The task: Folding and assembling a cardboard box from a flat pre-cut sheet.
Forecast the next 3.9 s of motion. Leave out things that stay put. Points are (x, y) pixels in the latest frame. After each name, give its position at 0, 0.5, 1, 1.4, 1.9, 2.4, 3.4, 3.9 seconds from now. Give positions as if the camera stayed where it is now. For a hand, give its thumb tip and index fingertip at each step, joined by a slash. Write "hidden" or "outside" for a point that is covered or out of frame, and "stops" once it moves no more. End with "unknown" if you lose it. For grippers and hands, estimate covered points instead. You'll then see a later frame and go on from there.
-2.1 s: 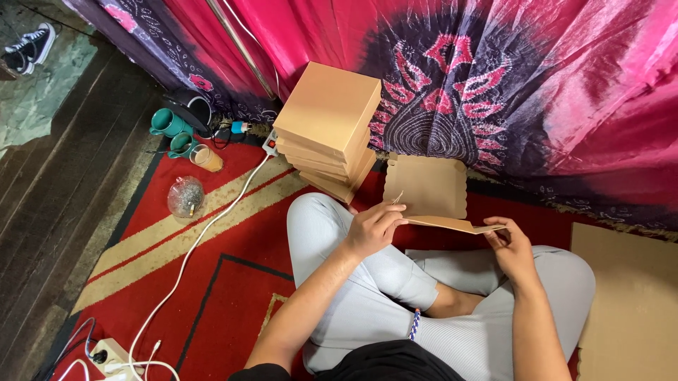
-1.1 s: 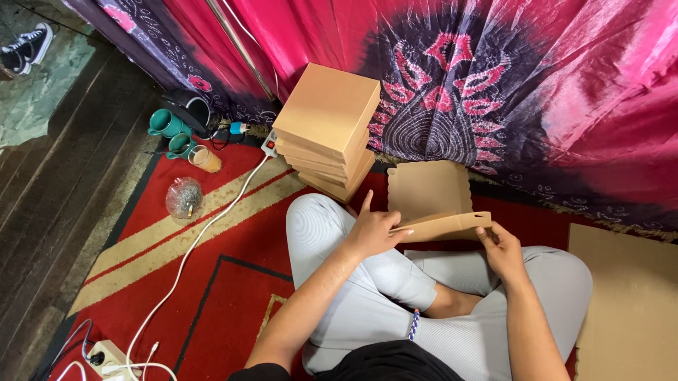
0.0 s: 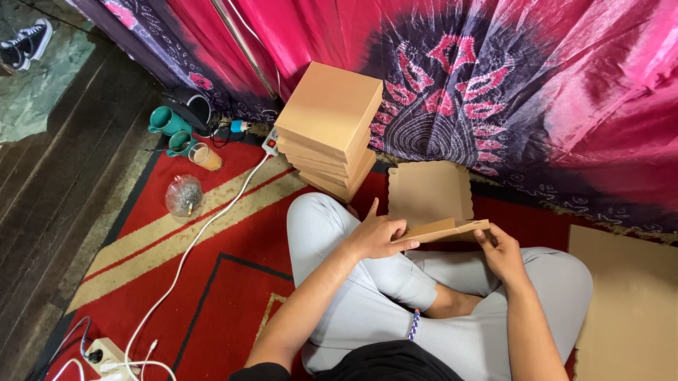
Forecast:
left hand: (415, 244)/(393, 242) (415, 243)/(396, 232) (416, 234)/(399, 225) (415, 232)/(400, 226) (417, 235)/(403, 231) (414, 228)/(404, 225) (406, 223)/(395, 205) (401, 225)/(395, 222)
right hand: (475, 231)/(473, 229) (473, 232)/(474, 232) (466, 232)/(489, 211) (455, 237)/(499, 201) (442, 242)/(457, 206) (450, 243)/(449, 240) (461, 240)/(470, 217) (465, 240)/(473, 216)

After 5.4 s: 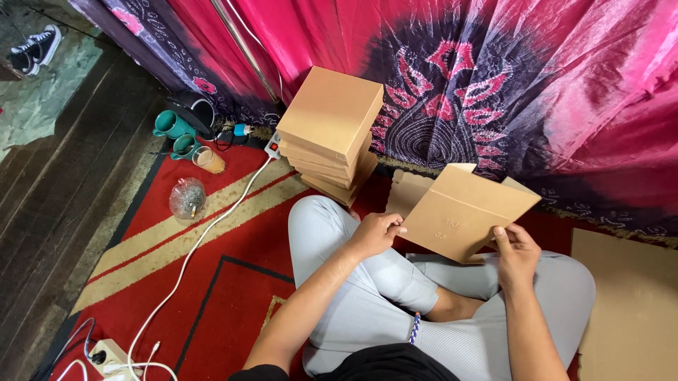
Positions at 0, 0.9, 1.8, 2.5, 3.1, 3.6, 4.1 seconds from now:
brown pre-cut cardboard box blank: (453, 217) (451, 207) (450, 208) (441, 216) (444, 221) (436, 221) (435, 222)
right hand: (500, 228)/(503, 223) (467, 239)/(471, 228) (462, 244)/(465, 226) (462, 242)/(463, 242) (479, 237)/(483, 233) (467, 241)/(469, 243) (475, 240)/(476, 240)

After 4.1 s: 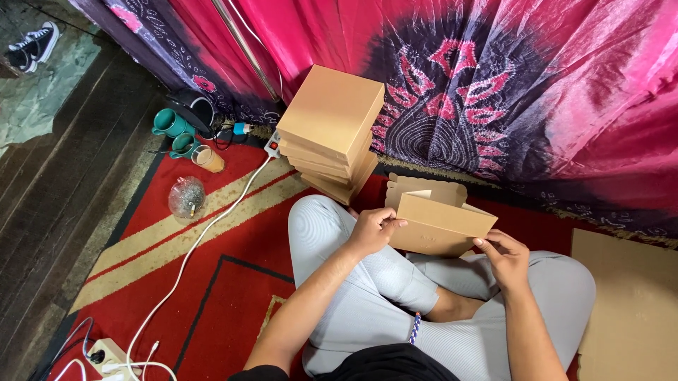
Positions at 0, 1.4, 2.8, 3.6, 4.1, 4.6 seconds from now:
brown pre-cut cardboard box blank: (436, 221) (434, 223) (468, 228) stops
left hand: (405, 223)/(395, 227) (405, 220)/(399, 225) (414, 227)/(413, 227) (420, 239)/(414, 238) (421, 245)/(418, 245) (421, 243)/(418, 244)
right hand: (476, 240)/(477, 240) (456, 256)/(461, 255) (464, 246)/(448, 232) (447, 249)/(436, 241) (436, 251)/(430, 248) (445, 249)/(435, 247)

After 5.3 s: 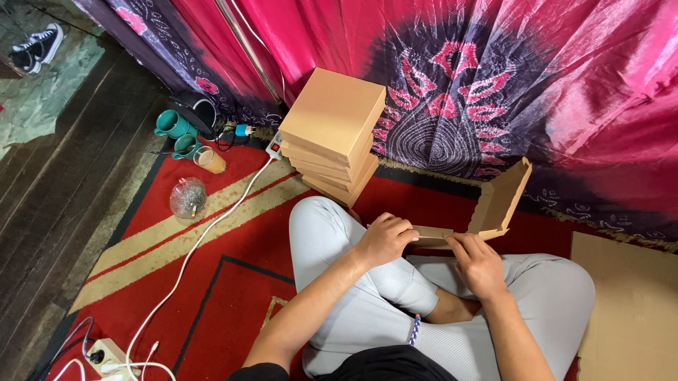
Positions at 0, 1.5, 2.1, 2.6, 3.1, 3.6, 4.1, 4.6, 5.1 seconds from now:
left hand: (416, 236)/(414, 236) (406, 226)/(409, 227) (402, 225)/(407, 225) (403, 222)/(405, 224) (402, 222)/(405, 222) (401, 223)/(406, 224) (402, 228)/(407, 229) (408, 230)/(409, 232) (416, 239)/(415, 242)
right hand: (462, 248)/(447, 238) (479, 239)/(467, 228) (465, 240)/(463, 237) (478, 240)/(475, 237) (482, 236)/(484, 235) (469, 236)/(471, 235) (457, 237)/(463, 235) (451, 242)/(454, 243) (434, 249)/(431, 250)

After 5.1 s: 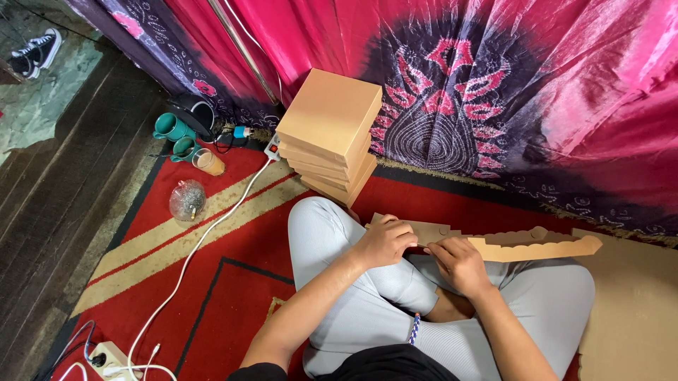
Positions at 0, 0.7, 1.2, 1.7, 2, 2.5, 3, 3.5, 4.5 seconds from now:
brown pre-cut cardboard box blank: (466, 240) (457, 234) (459, 235) (458, 237) (457, 238) (462, 236) (467, 233) (466, 226) (410, 228)
left hand: (415, 239)/(413, 242) (405, 226)/(407, 229) (405, 226)/(408, 230) (412, 234)/(411, 236) (408, 229)/(409, 229) (395, 214)/(404, 215) (389, 206)/(391, 208) (390, 206)/(388, 207) (338, 233)/(351, 236)
right hand: (433, 248)/(429, 249) (464, 236)/(458, 232) (459, 237)/(461, 234) (451, 243)/(451, 244) (455, 241)/(454, 243) (470, 236)/(468, 235) (483, 233)/(481, 234) (492, 228)/(489, 235) (410, 276)/(409, 245)

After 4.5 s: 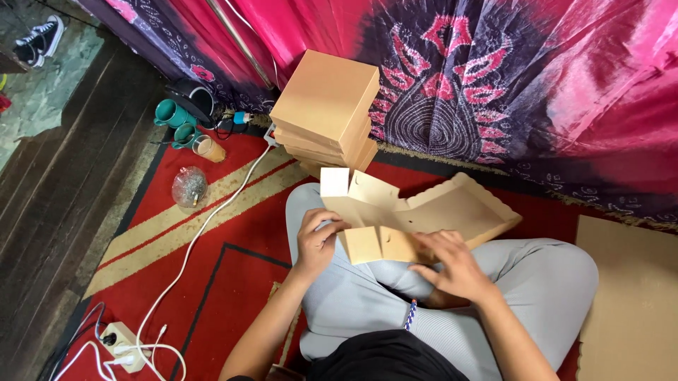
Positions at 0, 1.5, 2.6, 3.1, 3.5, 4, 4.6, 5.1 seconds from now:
brown pre-cut cardboard box blank: (413, 217) (380, 228) (392, 224) stops
left hand: (339, 222)/(352, 226) (308, 291)/(302, 261) (338, 250)/(328, 212) (336, 217)/(335, 207) (339, 210)/(328, 188) (357, 205)/(339, 178) (360, 207)/(339, 183) (358, 215)/(340, 179)
right hand: (413, 266)/(412, 234) (351, 285)/(322, 284) (341, 299)/(332, 261) (341, 301)/(327, 270) (360, 294)/(345, 271) (360, 298)/(344, 281) (367, 318)/(339, 281) (362, 310)/(340, 281)

